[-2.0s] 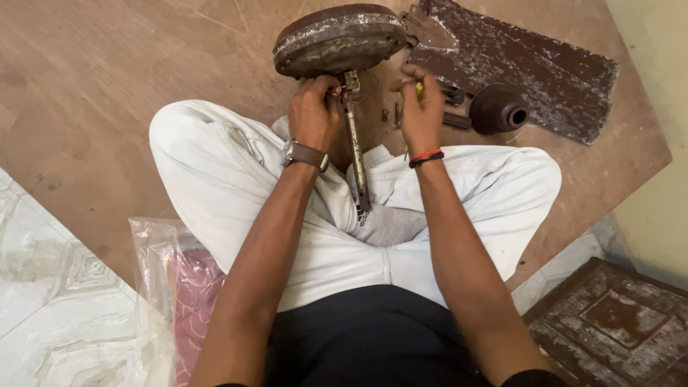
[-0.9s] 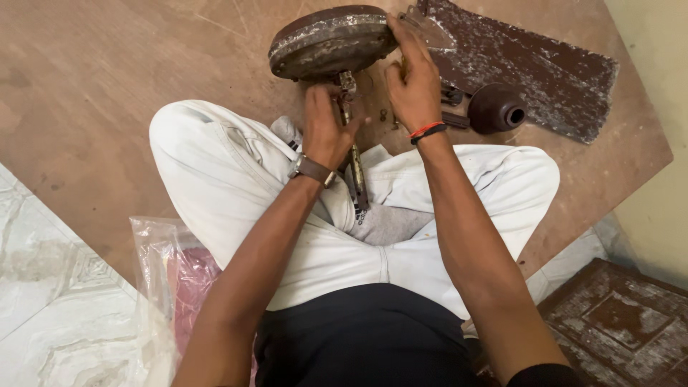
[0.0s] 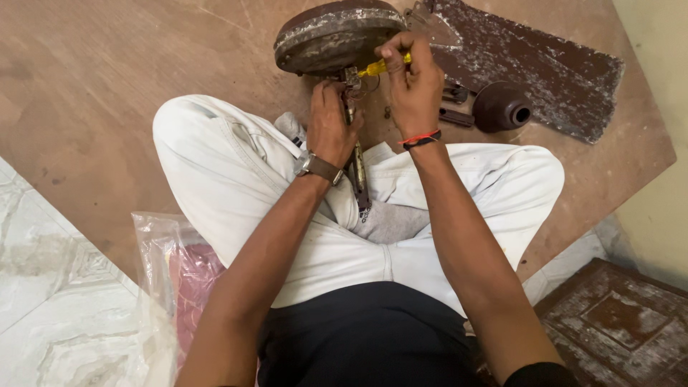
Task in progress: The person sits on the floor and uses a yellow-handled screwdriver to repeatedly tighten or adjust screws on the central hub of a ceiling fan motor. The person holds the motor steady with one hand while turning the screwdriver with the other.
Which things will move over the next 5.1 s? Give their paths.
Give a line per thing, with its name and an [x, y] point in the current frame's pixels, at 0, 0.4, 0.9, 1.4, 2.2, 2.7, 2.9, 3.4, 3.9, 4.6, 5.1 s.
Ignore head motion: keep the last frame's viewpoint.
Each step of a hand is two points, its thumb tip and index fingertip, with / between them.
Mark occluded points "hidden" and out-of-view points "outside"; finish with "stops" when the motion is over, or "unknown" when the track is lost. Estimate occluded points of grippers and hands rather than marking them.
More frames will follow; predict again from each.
yellow-handled screwdriver: [380, 67] [372, 70] [368, 72] [364, 68] [363, 66] [360, 67] [362, 63] [360, 69] [361, 68] [360, 72] [363, 64]
right hand: [386, 46]/[390, 46] [373, 50]/[383, 48] [366, 55]/[374, 43] [365, 62]/[360, 24] [364, 63]/[362, 22] [369, 61]/[365, 30] [371, 58]/[367, 26] [368, 59]/[366, 28] [372, 62]/[366, 25] [367, 60]/[365, 30] [373, 57]/[364, 23]

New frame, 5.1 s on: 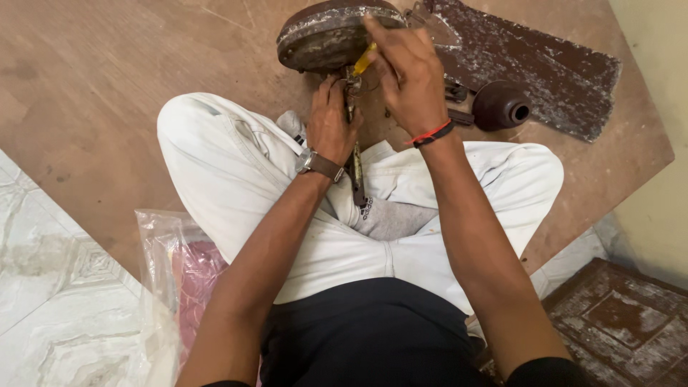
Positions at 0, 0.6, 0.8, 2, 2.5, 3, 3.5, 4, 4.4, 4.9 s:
right hand: [374, 54]/[365, 20] [366, 52]/[364, 20] [364, 51]/[368, 24] [367, 55]/[366, 28] [356, 58]/[375, 41] [355, 48]/[371, 34] [351, 56]/[365, 40] [357, 58]/[360, 39] [354, 63]/[372, 35] [359, 55]/[375, 36]

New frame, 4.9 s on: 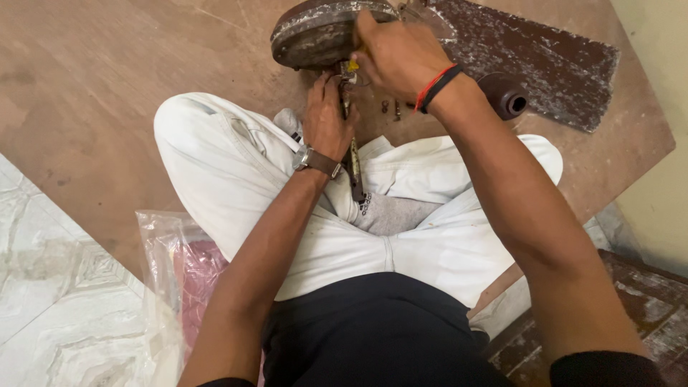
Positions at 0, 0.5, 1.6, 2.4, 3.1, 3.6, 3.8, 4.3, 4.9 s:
yellow-handled screwdriver: [354, 65] [352, 67] [353, 68] [356, 62] [361, 56] [361, 55] [360, 57] [364, 53] [366, 56]
left hand: [351, 106]/[336, 75] [353, 107]/[337, 75] [352, 106]/[337, 77] [352, 108]/[338, 78] [355, 107]/[332, 77] [353, 108]/[339, 79] [355, 107]/[339, 79] [355, 108]/[336, 74] [339, 84]/[334, 75]
right hand: [354, 55]/[369, 35] [343, 59]/[372, 35] [349, 58]/[376, 39] [356, 58]/[369, 29] [356, 53]/[368, 32] [361, 60]/[354, 29] [364, 68]/[351, 38] [364, 52]/[361, 21] [368, 51]/[368, 24]

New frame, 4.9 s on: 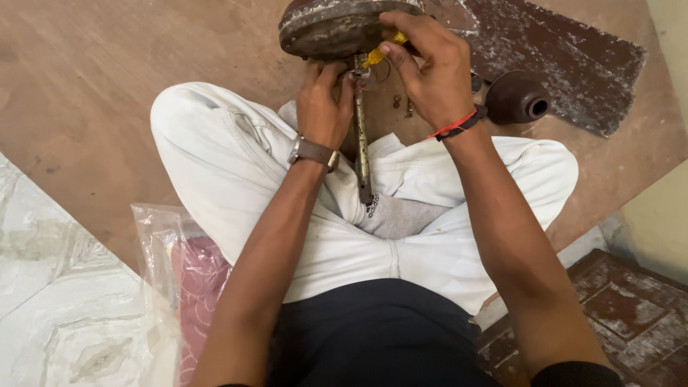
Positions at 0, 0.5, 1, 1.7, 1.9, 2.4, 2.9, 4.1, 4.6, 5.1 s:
brown ceiling fan motor with rod: [350, 26] [349, 26] [350, 26] [351, 26] [353, 28] [360, 39] [357, 45] [346, 44] [352, 37] [350, 33]
yellow-handled screwdriver: [382, 52] [382, 52] [378, 51] [433, 95] [373, 135] [382, 131] [381, 135] [370, 133] [370, 166] [392, 54]
left hand: [347, 76]/[343, 66] [341, 77]/[340, 65] [344, 80]/[342, 70] [347, 79]/[344, 69] [347, 82]/[345, 71] [358, 88]/[355, 68] [359, 92]/[354, 82] [360, 91]/[348, 74] [363, 96]/[347, 70] [363, 99]/[350, 71]
right hand: [384, 46]/[387, 17] [387, 46]/[388, 17] [385, 46]/[387, 3] [417, 70]/[421, 65] [358, 135]/[368, 113] [370, 132]/[377, 113] [368, 130]/[376, 112] [360, 129]/[367, 105] [367, 135]/[367, 111] [408, 46]/[413, 24]

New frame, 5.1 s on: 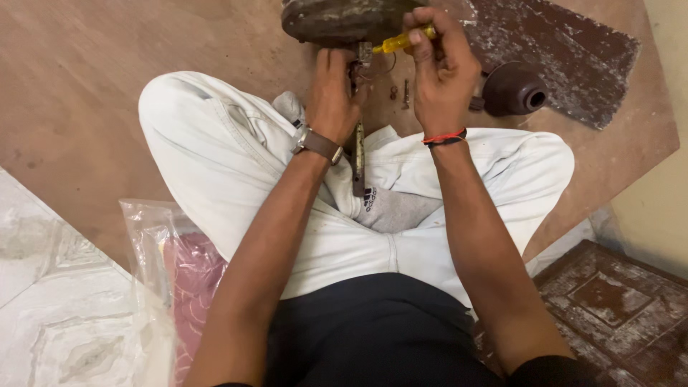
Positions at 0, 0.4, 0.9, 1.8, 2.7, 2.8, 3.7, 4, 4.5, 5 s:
yellow-handled screwdriver: [398, 42] [398, 45] [395, 48] [396, 50] [378, 49] [380, 43] [383, 42] [376, 49] [382, 35] [375, 44]
right hand: [415, 34]/[421, 10] [416, 36]/[425, 18] [409, 40]/[424, 26] [412, 40]/[425, 29] [392, 43]/[396, 5] [396, 46]/[394, 7] [376, 51]/[392, 22] [378, 39]/[405, 20] [374, 45]/[395, 7] [373, 48]/[392, 18]

